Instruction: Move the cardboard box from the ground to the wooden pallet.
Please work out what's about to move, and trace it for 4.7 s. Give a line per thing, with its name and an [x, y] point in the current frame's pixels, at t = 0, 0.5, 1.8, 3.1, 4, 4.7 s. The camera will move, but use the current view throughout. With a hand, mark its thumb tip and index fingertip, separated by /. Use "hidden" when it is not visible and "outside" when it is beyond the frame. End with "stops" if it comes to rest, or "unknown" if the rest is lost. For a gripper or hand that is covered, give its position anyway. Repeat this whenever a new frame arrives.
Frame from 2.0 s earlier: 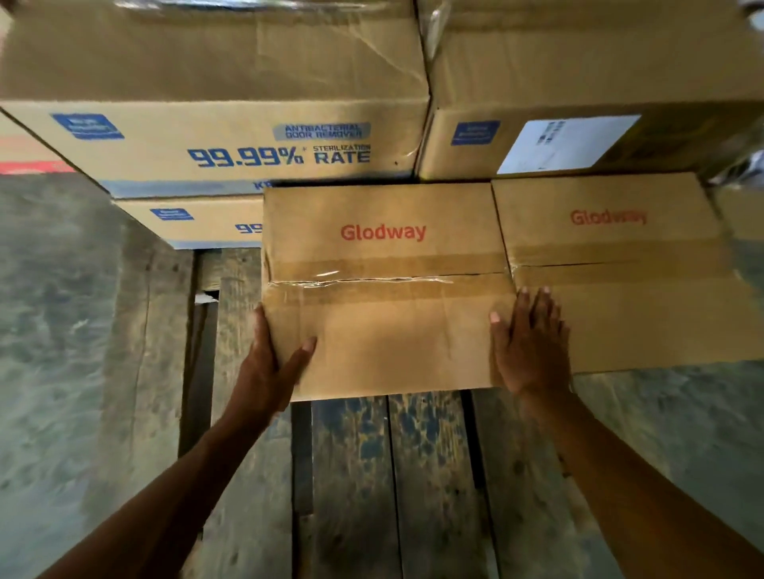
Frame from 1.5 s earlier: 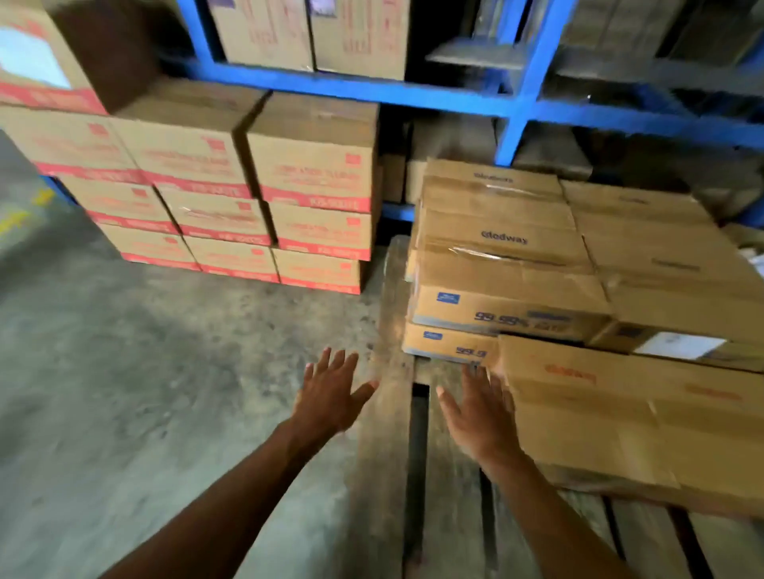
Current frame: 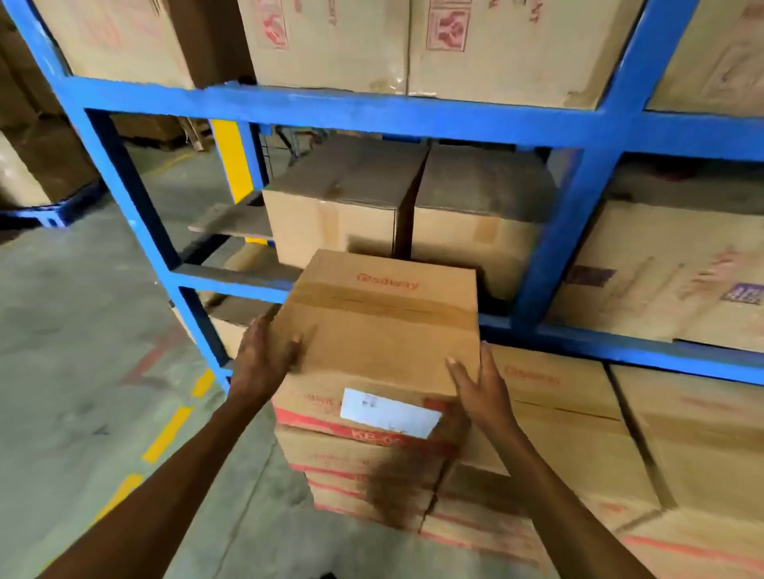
Glodway cardboard box with white label: [376, 346] [381, 351] outside outside outside outside
Glodway cardboard box with red print: [704, 460] [704, 460] [704, 460] [704, 460] [704, 460] [684, 450]
left hand: [300, 342]/[271, 323] [303, 314]/[293, 301] unknown

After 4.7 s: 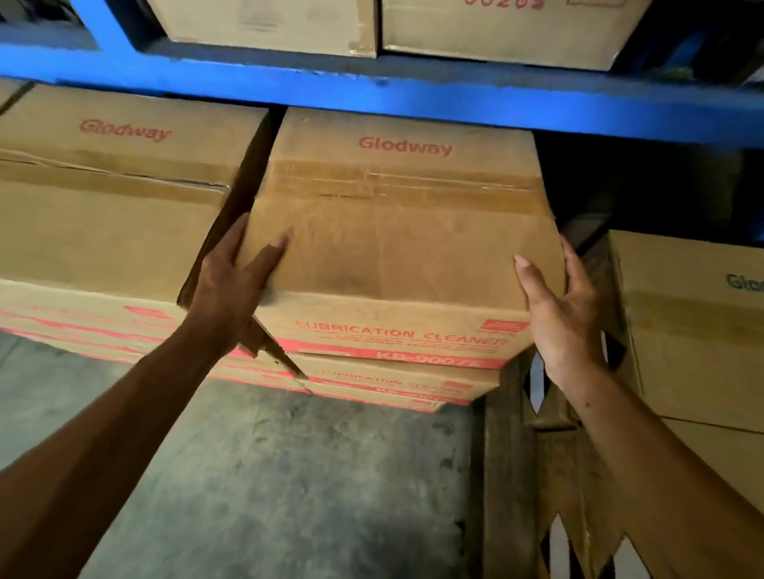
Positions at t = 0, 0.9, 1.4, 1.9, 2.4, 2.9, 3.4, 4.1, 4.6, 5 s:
Glodway cardboard box with red print: [400, 233] outside hidden hidden hidden outside outside outside outside outside

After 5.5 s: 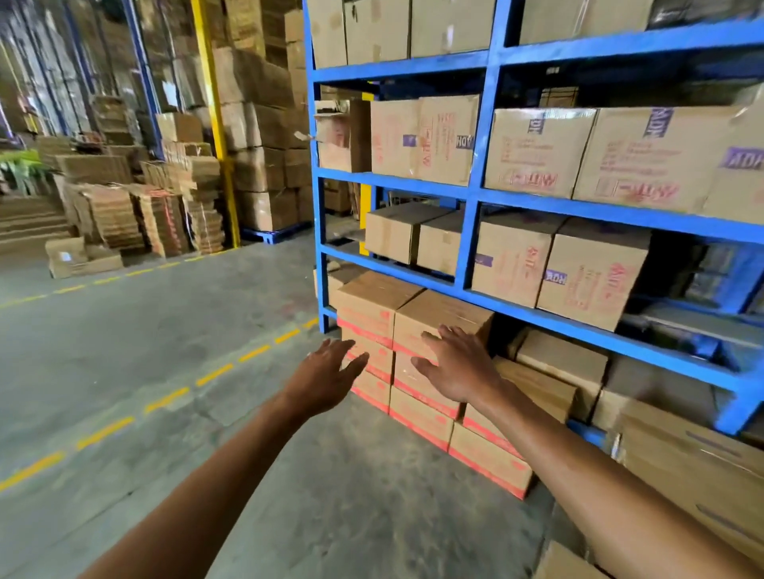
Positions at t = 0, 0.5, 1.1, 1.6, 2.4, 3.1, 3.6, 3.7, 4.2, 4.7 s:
Glodway cardboard box with red print: [442, 322] [442, 322] [442, 322] [450, 337] [440, 338] [460, 393] outside outside outside outside
left hand: [365, 355]/[354, 338] [380, 294]/[377, 291] [414, 307]/[407, 306] [420, 313]/[409, 310] [409, 306]/[407, 303] [424, 325]/[430, 328] outside/[568, 553] outside outside outside
right hand: [412, 355]/[421, 330] [420, 306]/[434, 302] [454, 322]/[471, 322] [469, 326]/[480, 329] [467, 314]/[481, 315] [506, 380]/[534, 392] outside outside outside outside

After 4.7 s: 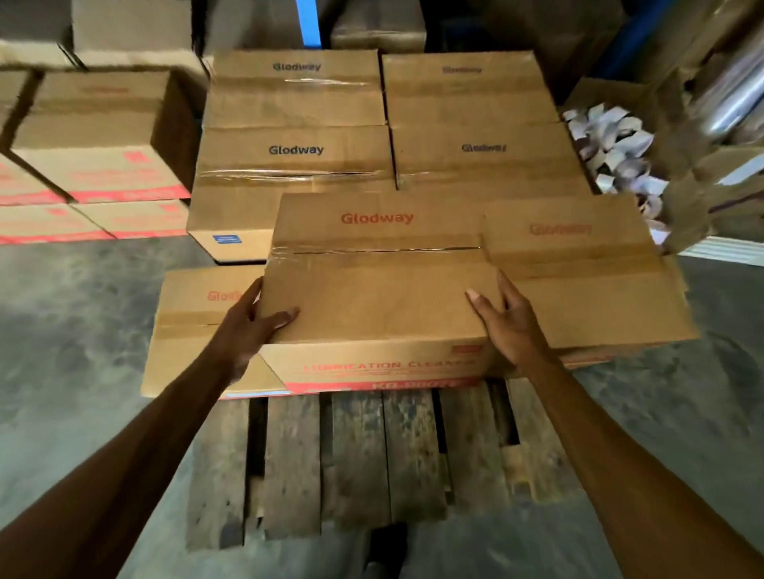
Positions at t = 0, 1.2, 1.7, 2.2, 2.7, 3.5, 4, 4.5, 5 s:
Glodway cardboard box with red print: [380, 286] [437, 286] stops
left hand: [298, 312]/[284, 282] outside unknown
right hand: [468, 285]/[492, 265] outside unknown

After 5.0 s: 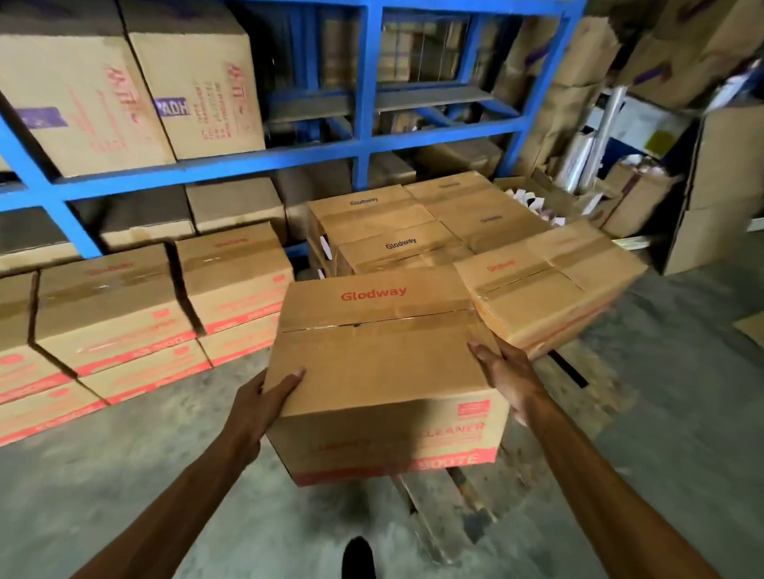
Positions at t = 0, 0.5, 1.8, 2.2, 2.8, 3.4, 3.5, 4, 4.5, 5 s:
Glodway cardboard box with red print: [384, 370] [417, 342] [440, 343] [378, 349] stops
Glodway cardboard box with red print: [236, 275] [236, 275] [236, 275] [236, 275] [242, 264] [250, 268] [245, 261] [289, 244] [645, 360] [748, 382]
left hand: [298, 366]/[287, 362] [406, 339]/[388, 340] [396, 342]/[376, 347] [230, 290]/[213, 299] [206, 274]/[197, 280] [204, 273]/[201, 273] [192, 267]/[188, 266] [177, 227]/[170, 219] [582, 325]/[524, 309] [714, 329]/[680, 324]
right hand: [471, 343]/[465, 337] [496, 302]/[490, 302] [446, 318]/[449, 303] [279, 271]/[288, 260] [273, 258]/[288, 251] [280, 249]/[289, 241] [277, 243]/[286, 234] [363, 214]/[375, 196] outside outside

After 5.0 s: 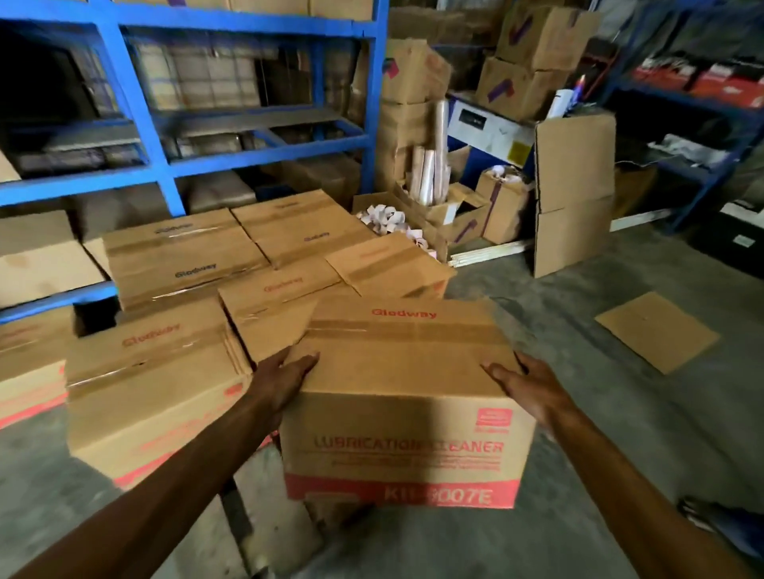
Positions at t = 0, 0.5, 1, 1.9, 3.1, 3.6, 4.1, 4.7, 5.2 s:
Glodway cardboard box with red print: [406, 400] [452, 360] [446, 371] [435, 371] hidden hidden hidden hidden hidden
left hand: [320, 347]/[312, 344] [412, 354]/[399, 353] [432, 396]/[416, 395] [428, 400]/[405, 404] outside outside outside outside outside
right hand: [480, 362]/[484, 357] [495, 330]/[495, 322] [486, 361]/[485, 346] [472, 370]/[470, 356] outside outside outside outside outside

